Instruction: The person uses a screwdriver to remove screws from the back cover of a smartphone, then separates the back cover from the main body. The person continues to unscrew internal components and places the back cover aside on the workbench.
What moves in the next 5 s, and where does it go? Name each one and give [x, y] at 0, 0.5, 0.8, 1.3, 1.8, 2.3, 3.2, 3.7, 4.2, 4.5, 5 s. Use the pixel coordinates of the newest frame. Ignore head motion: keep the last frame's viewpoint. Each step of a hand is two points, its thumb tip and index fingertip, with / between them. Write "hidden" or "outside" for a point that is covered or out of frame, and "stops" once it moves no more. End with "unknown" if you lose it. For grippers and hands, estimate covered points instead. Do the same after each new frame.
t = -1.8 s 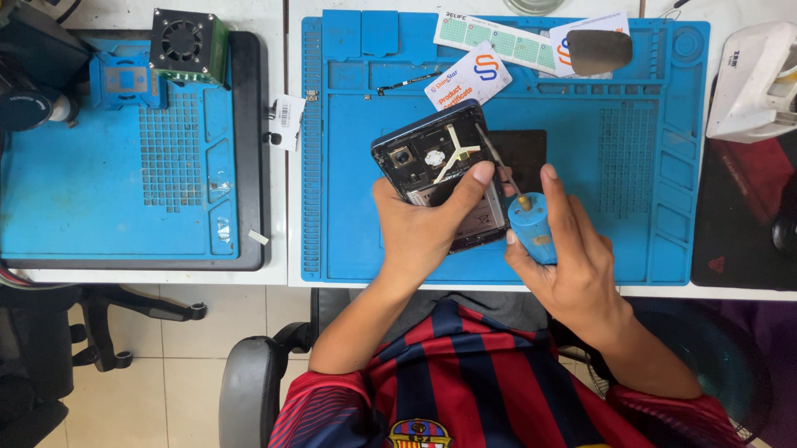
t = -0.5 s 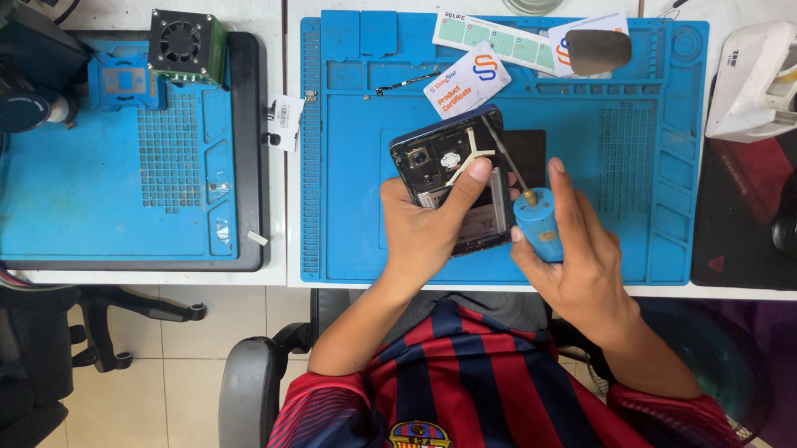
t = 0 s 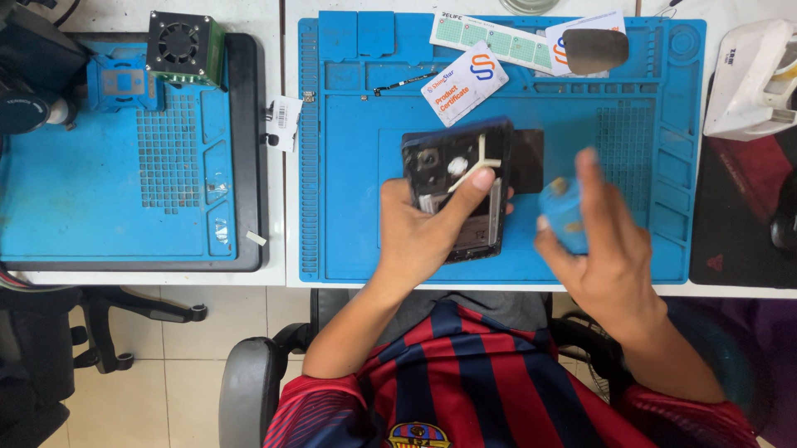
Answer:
opened smartphone body: [458, 193] [450, 195] [457, 195] [458, 197] [452, 202] [448, 207] [437, 212] [426, 213] [427, 213] [423, 216] [411, 220]
blue electric screwdriver tool: [564, 210] [551, 226] [539, 231] [534, 232] [580, 222] [561, 221] [580, 206] [571, 211] [565, 217] [560, 226] [550, 229]
left hand: [488, 177]/[496, 176] [479, 177]/[490, 175] [481, 177]/[492, 175] [479, 178]/[490, 174] [477, 183]/[489, 188] [474, 189]/[483, 192] [469, 203]/[454, 174] [462, 208]/[447, 179] [461, 208]/[451, 182] [454, 214]/[443, 183] [447, 220]/[428, 170]
right hand: [544, 220]/[589, 154] [535, 232]/[560, 177] [522, 239]/[560, 177] [513, 244]/[554, 179] [561, 223]/[591, 166] [546, 228]/[565, 174] [570, 221]/[579, 164] [566, 230]/[572, 169] [556, 236]/[562, 175] [550, 241]/[555, 185] [542, 247]/[542, 190]

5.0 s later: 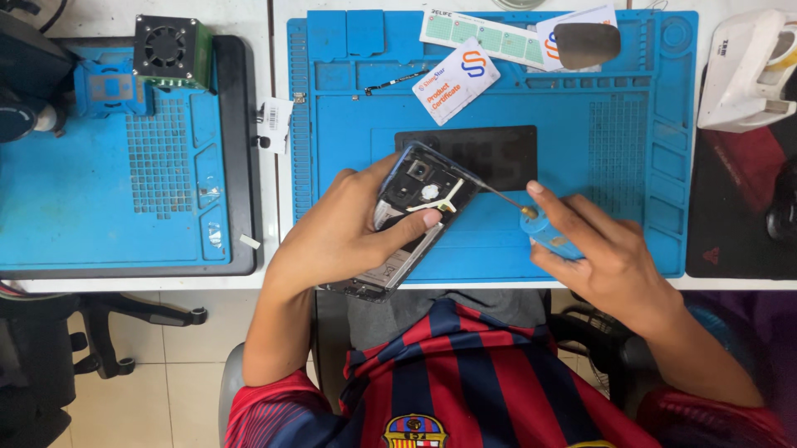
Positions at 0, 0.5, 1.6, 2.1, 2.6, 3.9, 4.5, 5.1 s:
opened smartphone body: [405, 221] [413, 228] [421, 264] [424, 239] [427, 243] [425, 238] [422, 247] [427, 247]
blue electric screwdriver tool: [543, 228] [554, 225] [598, 201] [555, 239] [545, 233] [550, 229] [552, 234] [553, 237]
left hand: [440, 220]/[421, 172] [446, 232]/[430, 174] [458, 263]/[455, 207] [460, 236]/[438, 169] [464, 241]/[442, 176] [462, 231]/[438, 170] [462, 240]/[447, 182] [468, 242]/[456, 180]
right hand: [536, 246]/[534, 189] [541, 238]/[546, 179] [576, 206]/[606, 143] [544, 252]/[547, 194] [538, 249]/[539, 190] [544, 250]/[543, 186] [548, 250]/[545, 190] [547, 252]/[548, 194]

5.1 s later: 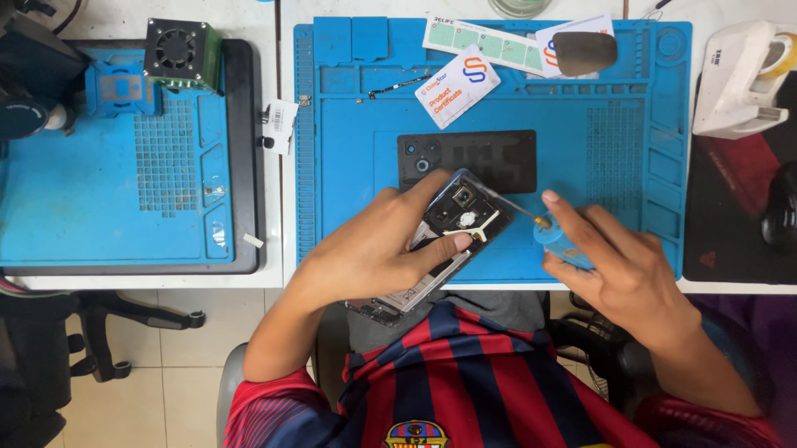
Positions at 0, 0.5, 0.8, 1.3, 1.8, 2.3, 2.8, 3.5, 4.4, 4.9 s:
opened smartphone body: [430, 246] [433, 246] [428, 244] [432, 246] [432, 247] [433, 245] [418, 253] [393, 255] stops
blue electric screwdriver tool: [554, 238] [559, 233] [567, 240] [563, 233] [564, 239] [561, 235] [571, 232] [572, 235] [567, 232] [561, 235]
left hand: [471, 241]/[459, 180] [470, 243]/[459, 194] [468, 241]/[457, 191] [472, 245]/[463, 190] [469, 237]/[455, 184] [474, 236]/[458, 179] [462, 254]/[458, 191] [445, 275]/[468, 209] [428, 289]/[467, 233] [431, 291]/[468, 247]
right hand: [548, 253]/[550, 195] [551, 247]/[556, 187] [555, 258]/[563, 200] [555, 248]/[560, 190] [558, 256]/[559, 197] [557, 249]/[558, 188] [572, 249]/[563, 199] [584, 257]/[560, 206] [589, 251]/[542, 200] [578, 251]/[544, 204]

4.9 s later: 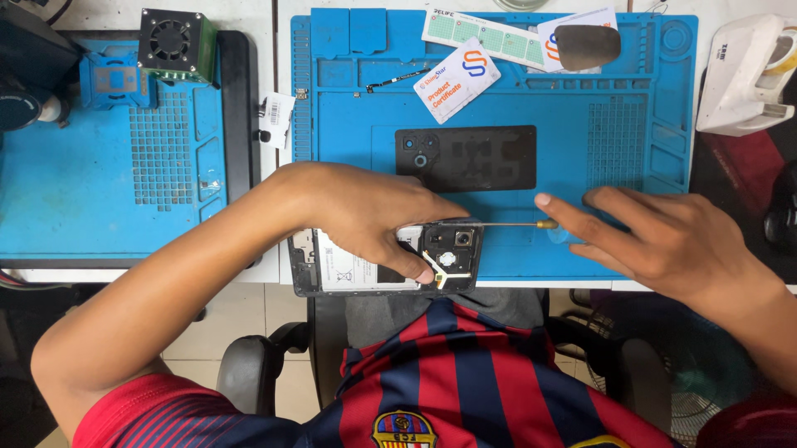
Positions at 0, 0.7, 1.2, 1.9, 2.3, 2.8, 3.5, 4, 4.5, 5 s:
opened smartphone body: [386, 256] [399, 250] [406, 251] [435, 233] [422, 153] [400, 136] [402, 143] [401, 153] [409, 155] [411, 156]
blue electric screwdriver tool: [560, 231] [556, 228] [573, 220] [573, 175] [561, 185] [514, 231] [514, 241] [549, 228] [512, 243] [512, 244]
left hand: [426, 288]/[465, 244] [437, 279]/[459, 229] [445, 283]/[463, 237] [403, 164]/[476, 163] [464, 164]/[449, 92] [450, 162]/[416, 101] [461, 172]/[412, 115] [454, 173]/[426, 130] [459, 171]/[441, 133] [462, 172]/[444, 137]
right hand: [578, 248]/[543, 200] [569, 248]/[538, 196] [554, 233]/[547, 189] [535, 203]/[550, 139] [520, 192]/[556, 149] [494, 247]/[537, 173] [501, 253]/[520, 189] [527, 238]/[561, 173] [498, 252]/[518, 193] [496, 253]/[520, 193]

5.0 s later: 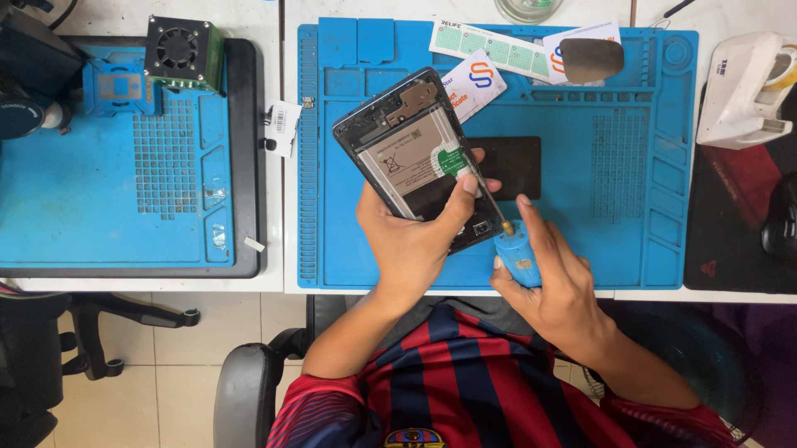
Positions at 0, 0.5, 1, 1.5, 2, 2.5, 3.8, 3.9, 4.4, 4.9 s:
opened smartphone body: [417, 163] [422, 167] [422, 161] [412, 172] [432, 184] [453, 192] [443, 187] [429, 179] [425, 177] [429, 193]
blue electric screwdriver tool: [516, 250] [522, 247] [522, 246] [513, 247] [520, 241] [532, 230] [543, 230] [528, 245] [517, 250] [535, 221]
left hand: [469, 179]/[451, 144] [474, 181]/[457, 148] [457, 173]/[460, 142] [456, 168]/[453, 154] [473, 184]/[468, 170] [489, 197]/[486, 181] [475, 179]/[453, 153] [467, 171]/[434, 144] [463, 174]/[433, 141] [473, 189]/[442, 164]
right hand: [499, 258]/[525, 199] [506, 255]/[529, 196] [498, 260]/[536, 194] [498, 254]/[521, 196] [505, 247]/[532, 188] [513, 237]/[546, 176] [522, 239]/[559, 178] [511, 254]/[537, 190] [502, 261]/[523, 199] [511, 234]/[552, 168]

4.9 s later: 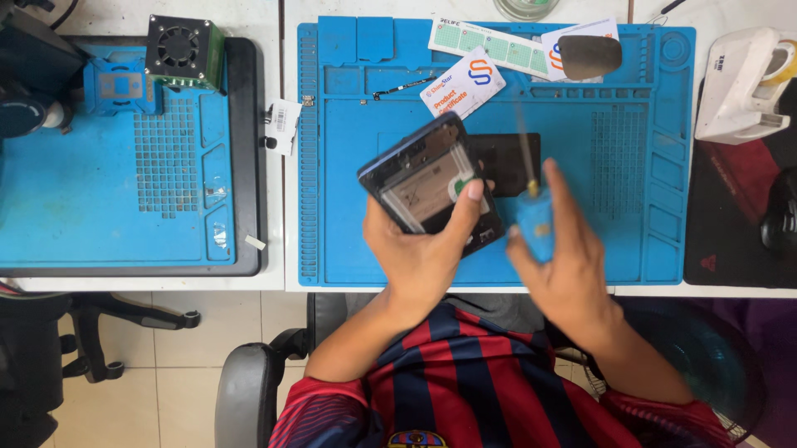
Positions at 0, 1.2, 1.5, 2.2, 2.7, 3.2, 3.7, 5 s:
opened smartphone body: [431, 189] [426, 181] [429, 184] [434, 189] [392, 154] [379, 153] [414, 169] [469, 224]
blue electric screwdriver tool: [536, 218] [512, 243] [515, 240] [527, 221] [523, 263] [527, 269] [564, 228] [505, 118]
left hand: [474, 185]/[444, 160] [466, 173]/[435, 150] [471, 177]/[438, 154] [475, 183]/[443, 160] [426, 152]/[350, 109] [415, 151]/[339, 109] [402, 185]/[357, 145] [446, 262]/[411, 185]
right hand: [512, 231]/[552, 165] [494, 253]/[518, 192] [495, 251]/[523, 188] [507, 235]/[542, 169] [506, 272]/[521, 214] [511, 279]/[526, 220] [521, 248]/[563, 191] [485, 139]/[493, 89]

